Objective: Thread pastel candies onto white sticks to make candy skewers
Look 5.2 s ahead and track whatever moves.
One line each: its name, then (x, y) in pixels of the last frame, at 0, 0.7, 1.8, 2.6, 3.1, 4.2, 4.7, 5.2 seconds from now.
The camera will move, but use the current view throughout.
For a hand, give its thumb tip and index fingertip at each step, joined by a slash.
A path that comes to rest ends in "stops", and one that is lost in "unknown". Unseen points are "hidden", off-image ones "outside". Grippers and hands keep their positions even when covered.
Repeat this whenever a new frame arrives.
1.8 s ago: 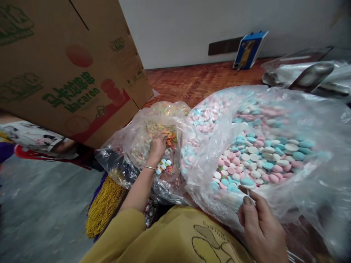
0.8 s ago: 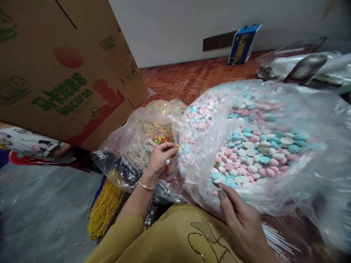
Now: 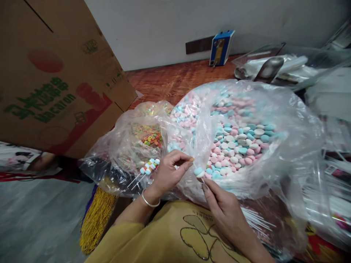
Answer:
white stick skewer with blue candy: (201, 178) (211, 184) (216, 182) (206, 183) (207, 183) (258, 185) (256, 184) (254, 184)
orange gummy candy: (191, 159) (205, 167) (211, 170) (201, 172) (201, 172) (256, 176) (254, 175) (252, 175)
yellow gummy candy: hidden hidden (152, 137) (160, 140) (200, 164) (254, 172) (253, 172) (251, 171)
left hand: (193, 163)/(194, 162) (207, 164)/(202, 161) (153, 138)/(154, 137) (161, 140)/(161, 139) (201, 166)/(199, 162) (241, 150)/(242, 150) (218, 135)/(222, 134) (231, 137)/(232, 135)
right hand: (204, 188)/(195, 180) (217, 196)/(204, 189) (217, 194)/(208, 187) (207, 194)/(199, 186) (211, 195)/(200, 194) (257, 191)/(246, 195) stops

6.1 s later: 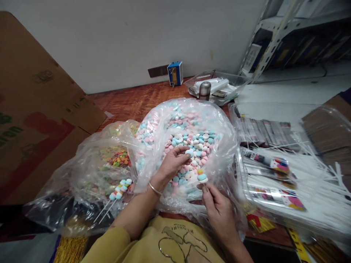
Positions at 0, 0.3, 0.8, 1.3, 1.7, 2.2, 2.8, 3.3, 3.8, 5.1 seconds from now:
white stick skewer with blue candy: (203, 181) (193, 184) (191, 185) (192, 187) (190, 184) (188, 183) (182, 186) (172, 190) (169, 187) (154, 191)
orange gummy candy: (201, 174) (190, 177) (188, 178) (189, 180) (188, 177) (185, 176) (177, 181) (169, 184) (167, 182) (150, 187)
yellow gummy candy: (200, 171) (189, 175) (187, 176) (188, 178) (187, 175) (185, 173) (176, 178) (168, 182) (166, 179) (149, 185)
blue and white macaron candy: (189, 152) (182, 162) (180, 163) (183, 166) (184, 167) (183, 166) (176, 176) (168, 175) (164, 174) (145, 179)
left hand: (193, 154)/(189, 150) (184, 166)/(183, 160) (183, 167)/(181, 160) (186, 171)/(184, 164) (188, 174)/(186, 167) (183, 161)/(190, 164) (168, 179)/(179, 173) (120, 162)/(127, 159) (120, 154)/(122, 151) (131, 179)/(134, 175)
right hand: (204, 189)/(198, 195) (193, 192)/(189, 197) (191, 193)/(188, 198) (190, 191)/(187, 195) (189, 188)/(185, 192) (186, 190)/(187, 201) (179, 193)/(178, 197) (169, 199)/(169, 198) (168, 196)/(167, 198) (155, 200)/(156, 208)

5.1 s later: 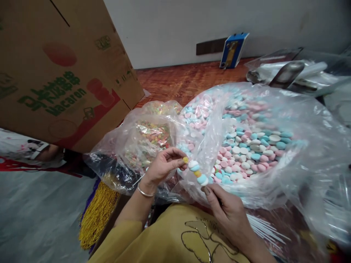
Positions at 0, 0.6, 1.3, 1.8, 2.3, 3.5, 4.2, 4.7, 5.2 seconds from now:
white stick skewer with blue candy: (203, 181) (215, 186) (241, 199) (243, 199) (249, 205) (254, 187) (264, 188) (266, 189) (263, 187)
orange gummy candy: (199, 175) (210, 179) (238, 190) (238, 191) hidden (253, 179) (262, 181) (264, 182) (261, 180)
yellow gummy candy: (197, 172) (209, 177) (236, 188) (236, 189) hidden hidden hidden hidden hidden
blue and white macaron candy: (194, 166) (205, 170) (233, 180) (234, 181) (250, 190) (251, 172) (261, 175) (262, 175) (260, 174)
yellow gummy candy: (185, 159) (204, 164) (229, 173) (237, 176) (254, 186) (250, 166) (259, 168) (260, 168) (257, 167)
left hand: (186, 161)/(184, 158) (204, 165)/(203, 163) (234, 177)/(227, 165) (241, 172)/(234, 169) (259, 182)/(249, 181) unknown
right hand: (207, 191)/(204, 199) (220, 196)/(217, 205) (244, 208)/(238, 218) (248, 209)/(240, 218) (251, 212)/(241, 224) (258, 198)/(249, 201) (267, 201)/(256, 201) (269, 201)/(258, 204) (267, 200)/(255, 201)

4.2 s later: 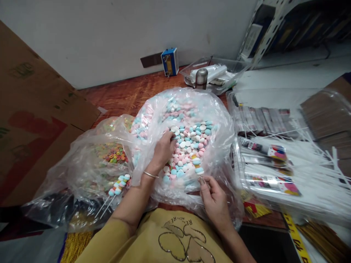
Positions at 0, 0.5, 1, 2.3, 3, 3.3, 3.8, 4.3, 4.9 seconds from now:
white stick skewer with blue candy: (200, 172) (201, 172) (198, 171) (194, 175) (192, 177) (192, 177) (194, 178) (194, 179) (192, 181)
orange gummy candy: (198, 167) (198, 166) (196, 166) (192, 170) (189, 172) (190, 172) (192, 172) (191, 174) (190, 176)
blue and white macaron candy: (196, 161) (197, 161) (194, 161) (190, 165) (188, 166) (188, 167) (190, 167) (189, 169) (187, 171)
yellow gummy candy: (194, 156) (194, 156) (191, 156) (188, 159) (185, 161) (186, 162) (187, 162) (187, 164) hidden
blue and white macaron candy: hidden hidden (187, 152) (186, 154) (184, 156) (184, 156) (183, 155) (184, 158) (184, 160)
left hand: (174, 141)/(176, 139) (180, 148)/(182, 147) (189, 154)/(187, 149) (188, 156)/(187, 152) (183, 151)/(185, 153) (185, 154)/(187, 149) (188, 156)/(187, 149) (187, 156)/(189, 153) (188, 157)/(187, 150)
right hand: (201, 182)/(198, 185) (202, 181)/(199, 186) (199, 181)/(195, 185) (195, 184)/(192, 189) (193, 186)/(193, 194) (194, 187)/(193, 195) (196, 188)/(194, 195) (194, 189)/(195, 199) (193, 190)/(192, 198)

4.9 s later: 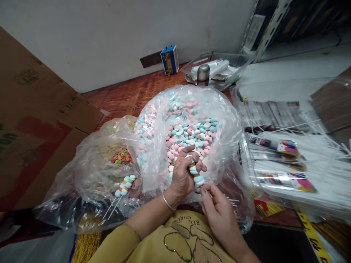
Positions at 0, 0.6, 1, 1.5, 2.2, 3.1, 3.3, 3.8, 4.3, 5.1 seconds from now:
white stick skewer with blue candy: (199, 180) (199, 182) (203, 188) (189, 181) (182, 186) (128, 186) (123, 192) stops
orange gummy candy: (196, 175) (188, 178) (182, 180) (173, 183) hidden hidden hidden hidden hidden hidden
blue and white macaron candy: (194, 170) (194, 173) (187, 173) (177, 174) hidden hidden (128, 185) stops
blue and white macaron candy: (189, 159) (188, 159) (193, 163) (180, 159) (178, 164) (133, 178) stops
white stick: hidden hidden hidden hidden hidden hidden hidden (205, 194) (201, 197) (196, 167)
left hand: (194, 156)/(192, 149) (189, 157)/(189, 150) (183, 165)/(187, 155) (148, 169)/(159, 151) (153, 170)/(164, 173) (119, 185)/(123, 183) (181, 209)/(187, 205) (193, 200)/(199, 200) (190, 195)/(198, 194) (168, 157)/(172, 154)
right hand: (201, 189)/(199, 198) (197, 192)/(194, 192) (196, 197)/(194, 198) (184, 200)/(184, 196) (177, 207)/(174, 210) (212, 198)/(209, 196) (211, 197)/(208, 197) (226, 202)/(216, 196) (220, 207)/(214, 205) (194, 169)/(193, 170)

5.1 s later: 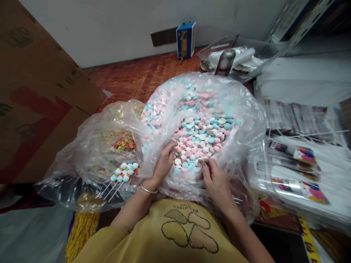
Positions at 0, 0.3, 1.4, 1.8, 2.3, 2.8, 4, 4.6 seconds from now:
white stick: (205, 164) (208, 167) (205, 170) (193, 165) (195, 171) (212, 173) (196, 173) (196, 173)
pink and white macaron candy: hidden hidden (181, 164) (189, 164) (190, 162) (192, 165) (188, 157) (191, 159)
left hand: (176, 150)/(181, 147) (180, 151)/(182, 151) (182, 165)/(181, 165) (192, 169)/(190, 163) (192, 166)/(188, 157) (194, 166)/(193, 161) (189, 158)/(187, 153) (192, 162)/(191, 156)
right hand: (203, 165)/(200, 166) (206, 169)/(202, 168) (206, 174)/(202, 170) (201, 180)/(193, 166) (199, 180)/(192, 167) (200, 172)/(199, 167) (199, 179)/(195, 173) (196, 178)/(193, 186)

